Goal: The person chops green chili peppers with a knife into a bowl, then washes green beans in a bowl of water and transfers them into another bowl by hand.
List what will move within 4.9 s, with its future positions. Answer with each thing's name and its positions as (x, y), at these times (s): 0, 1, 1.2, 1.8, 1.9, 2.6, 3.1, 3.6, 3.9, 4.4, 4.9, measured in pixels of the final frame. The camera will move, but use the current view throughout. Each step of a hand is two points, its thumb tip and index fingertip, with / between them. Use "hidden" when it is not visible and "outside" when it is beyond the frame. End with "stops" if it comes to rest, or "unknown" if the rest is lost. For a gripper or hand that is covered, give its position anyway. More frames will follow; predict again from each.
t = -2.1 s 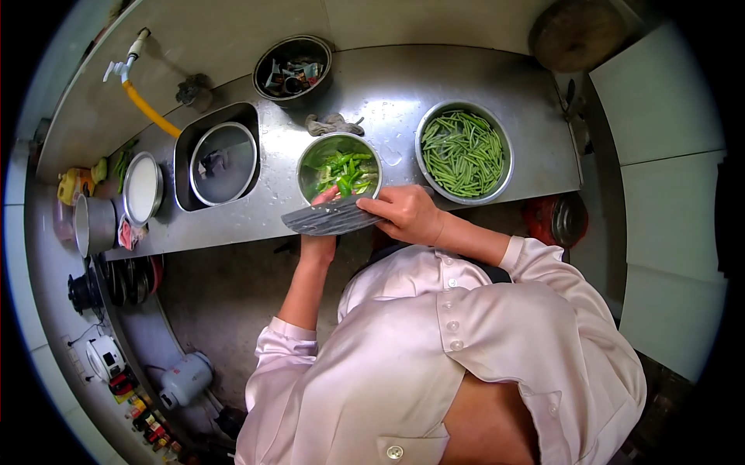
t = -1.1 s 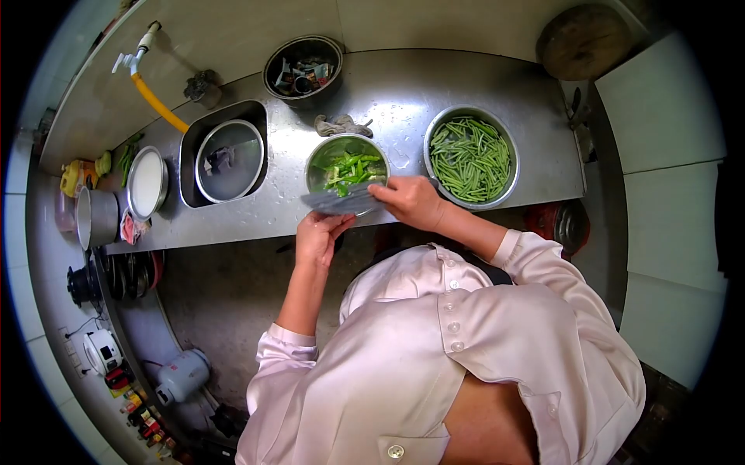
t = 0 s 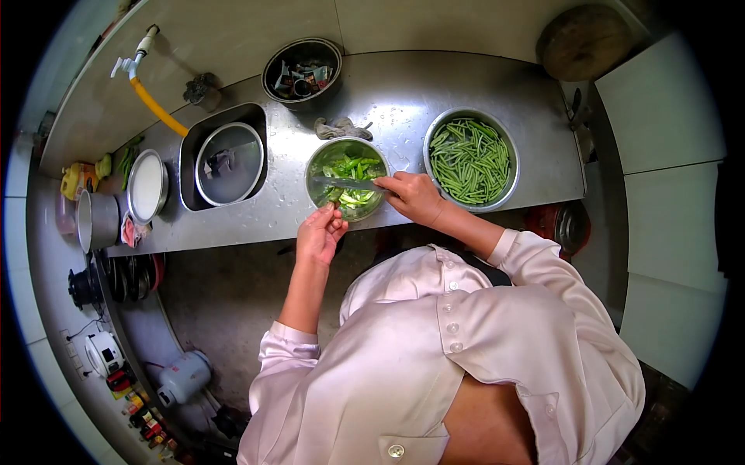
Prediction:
cleaver knife with dark handle: (355, 185) (339, 210) (339, 208) (371, 171) (375, 164) (411, 153) (396, 170) (348, 200) (346, 201) (351, 199) (356, 189)
green chili pepper: (335, 205) hidden hidden (318, 167) (299, 134) hidden hidden hidden hidden hidden hidden
green chili pepper piece: hidden hidden hidden hidden hidden hidden (362, 185) (354, 182) (354, 182) (351, 183) (345, 204)
left hand: (330, 205)/(333, 207) (334, 197)/(341, 195) (331, 195)/(341, 192) (314, 167)/(318, 174) (299, 135)/(301, 142) (363, 193)/(351, 190) (359, 180)/(359, 181) (340, 182)/(343, 182) (337, 183)/(340, 184) (336, 180)/(345, 182) (333, 196)/(336, 193)
right hand: (388, 194)/(378, 183) (375, 212)/(364, 199) (377, 210)/(363, 197) (397, 180)/(391, 170) (403, 177)/(398, 168) (432, 171)/(429, 160) (414, 181)/(411, 172) (388, 207)/(375, 189) (385, 208)/(372, 190) (390, 205)/(375, 188) (395, 195)/(384, 182)

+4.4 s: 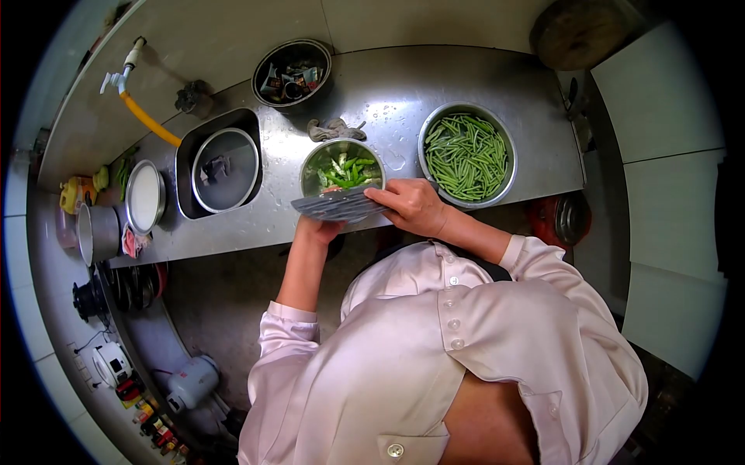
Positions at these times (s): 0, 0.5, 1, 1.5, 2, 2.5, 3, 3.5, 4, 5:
cleaver knife with dark handle: (345, 203) (350, 192) (398, 172) (524, 171) (543, 178) (540, 174) (517, 164) (396, 188) (349, 213) (337, 222)
green chili pepper piece: (346, 186) (341, 208) hidden hidden hidden hidden hidden hidden hidden hidden
green chili pepper: hidden hidden hidden hidden hidden hidden (455, 158) (389, 165) (349, 188) (347, 193)
left hand: (331, 184)/(339, 185) (328, 200)/(331, 196) (344, 187)/(335, 183) (479, 127)/(478, 126) (478, 132)/(477, 131) (476, 137)/(475, 128) (455, 170)/(461, 156) (392, 189)/(387, 175) (342, 210)/(345, 201) (329, 206)/(337, 198)
right hand: (385, 208)/(369, 191) (390, 196)/(378, 185) (428, 187)/(424, 176) (533, 200)/(536, 191) (550, 204)/(554, 197) (547, 200)/(551, 192) (526, 191)/(529, 183) (435, 201)/(426, 183) (388, 210)/(371, 199) (383, 219)/(360, 206)

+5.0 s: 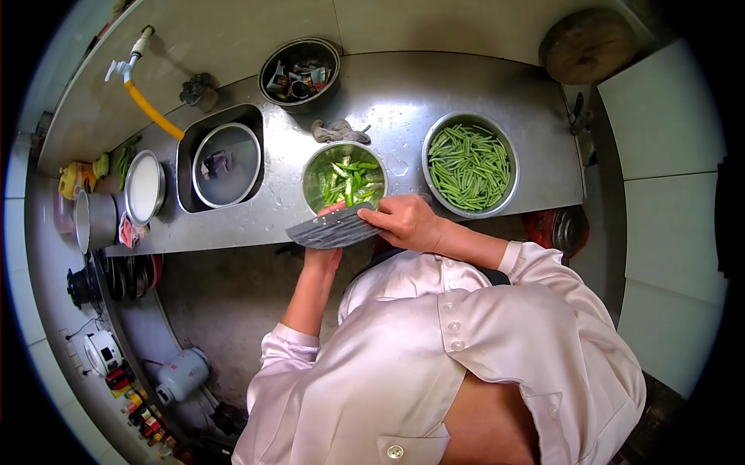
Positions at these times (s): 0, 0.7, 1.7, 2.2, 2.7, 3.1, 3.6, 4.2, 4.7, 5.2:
cleaver knife with dark handle: (339, 227) (340, 218) (343, 212) (341, 214) (369, 187) (432, 165) (534, 179) (547, 194) stops
green chili pepper: (349, 196) (344, 201) hidden hidden (331, 197) (290, 85) hidden hidden hidden hidden
left hand: (331, 209)/(339, 201) (334, 208)/(334, 200) (338, 208)/(343, 203) (340, 209)/(346, 204) (327, 196)/(331, 196) (290, 87)/(292, 86) (434, 125)/(437, 115) (453, 155)/(455, 144) (467, 153)/(468, 152) (476, 155)/(476, 146)
right hand: (384, 225)/(363, 212) (378, 222)/(365, 209) (379, 218)/(369, 206) (380, 219)/(365, 204) (400, 198)/(393, 188) (454, 189)/(453, 177) (536, 206)/(537, 203) (549, 220)/(550, 219) stops

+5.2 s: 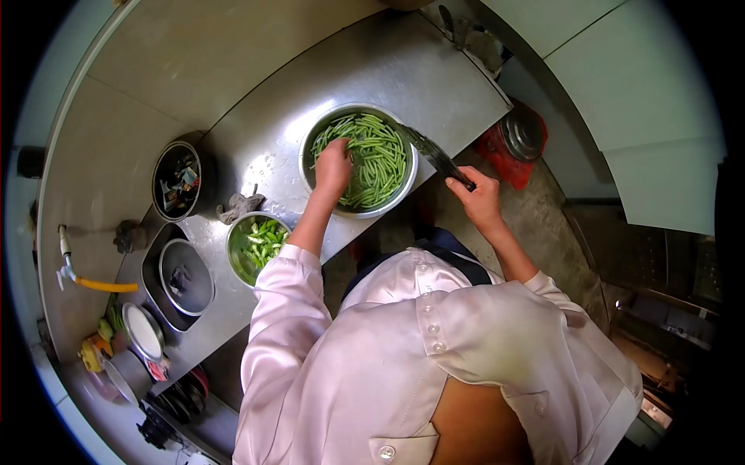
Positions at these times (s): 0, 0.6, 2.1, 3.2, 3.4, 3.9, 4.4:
cleaver knife with dark handle: (434, 155) (437, 154) (392, 155) (355, 160) (367, 161) (388, 160) (424, 107)
bunch of cut green beans: (365, 157) (361, 160) (336, 147) (354, 161) stops
left hand: (352, 153)/(348, 143) (394, 193)/(389, 143) (326, 141)/(321, 130) (271, 265)/(257, 228) (272, 255)/(254, 222) (323, 198)/(309, 174) (320, 196)/(307, 192)
right hand: (450, 179)/(454, 173) (454, 179)/(458, 171) (398, 167)/(405, 169) (374, 179)/(368, 163) (374, 175)/(379, 177) (409, 165)/(404, 151) (435, 130)/(434, 110)

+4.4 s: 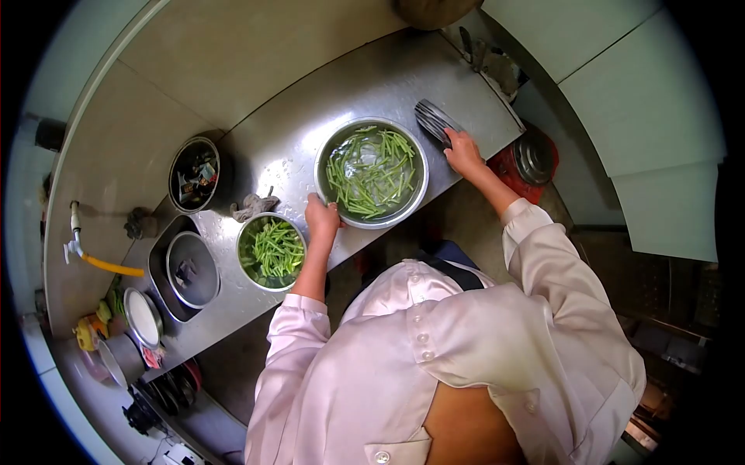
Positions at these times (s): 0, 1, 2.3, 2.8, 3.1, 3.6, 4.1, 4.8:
large steel basin: (371, 172) (353, 184) stops
bunch of cut green beans: (370, 172) (341, 187) (342, 176) (320, 180) (264, 235) (272, 248) stops
left hand: (333, 203)/(321, 199) (314, 180)/(311, 169) (348, 188)/(330, 162) (330, 196)/(304, 173) (268, 247)/(239, 224) (254, 267)/(240, 244) (318, 190)/(317, 169) (336, 184)/(342, 187)
right hand: (448, 149)/(448, 129) (341, 169)/(326, 158) (339, 185)/(340, 174) (323, 197)/(321, 177) (264, 245)/(259, 227) (279, 253)/(271, 248) (337, 176)/(328, 166) (343, 191)/(344, 193)

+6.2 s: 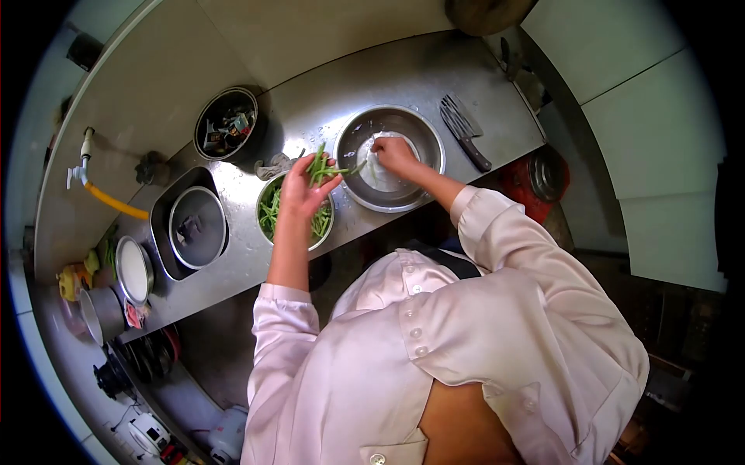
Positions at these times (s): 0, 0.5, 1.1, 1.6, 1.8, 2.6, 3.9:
large steel basin: (389, 159) (389, 159) (389, 159) (389, 159) (389, 159) (389, 159) (347, 124)
bunch of cut green beans: (317, 174) (301, 211) (301, 211) (301, 211) (301, 211) (301, 211) (288, 207)
left hand: (309, 155)/(324, 154) (287, 208)/(287, 198) (270, 222)/(273, 210) (277, 231)/(262, 211) (293, 231)/(273, 211) (277, 230)/(272, 220) (288, 239)/(285, 232)
right hand: (376, 151)/(373, 149) (352, 168)/(355, 165) (370, 155)/(363, 150) (298, 199)/(289, 188) (301, 199)/(293, 191) (412, 204)/(410, 217) (379, 151)/(380, 162)

